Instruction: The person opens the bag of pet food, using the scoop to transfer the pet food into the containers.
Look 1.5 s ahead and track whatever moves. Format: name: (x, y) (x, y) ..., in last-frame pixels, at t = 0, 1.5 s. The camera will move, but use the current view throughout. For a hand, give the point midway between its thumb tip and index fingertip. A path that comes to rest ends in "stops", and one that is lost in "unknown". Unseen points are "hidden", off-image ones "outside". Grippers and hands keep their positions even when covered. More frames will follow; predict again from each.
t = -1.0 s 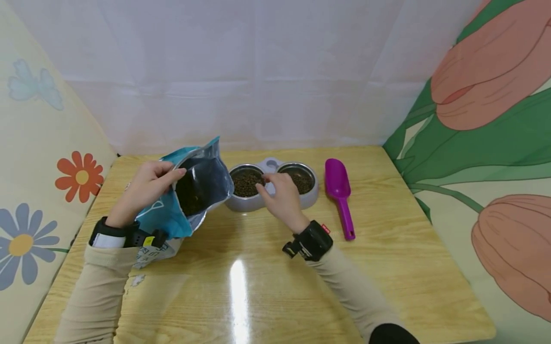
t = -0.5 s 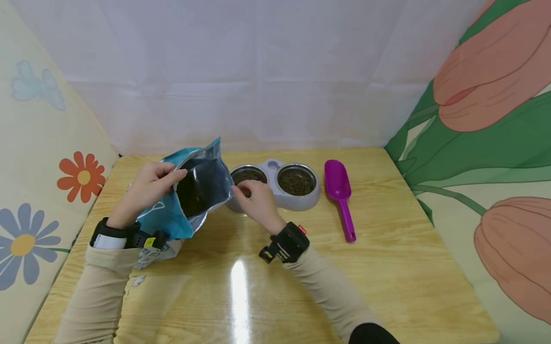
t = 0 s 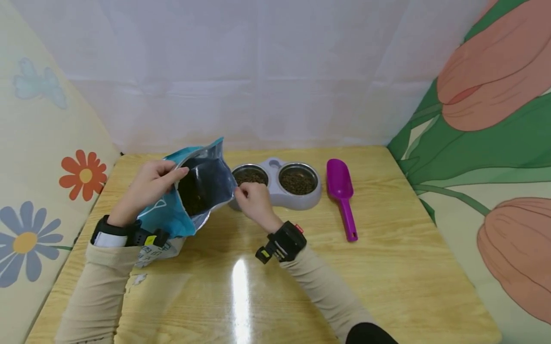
blue and white pet food bag: (186, 204) (187, 192)
left hand: (190, 178) (161, 154)
right hand: (252, 194) (238, 144)

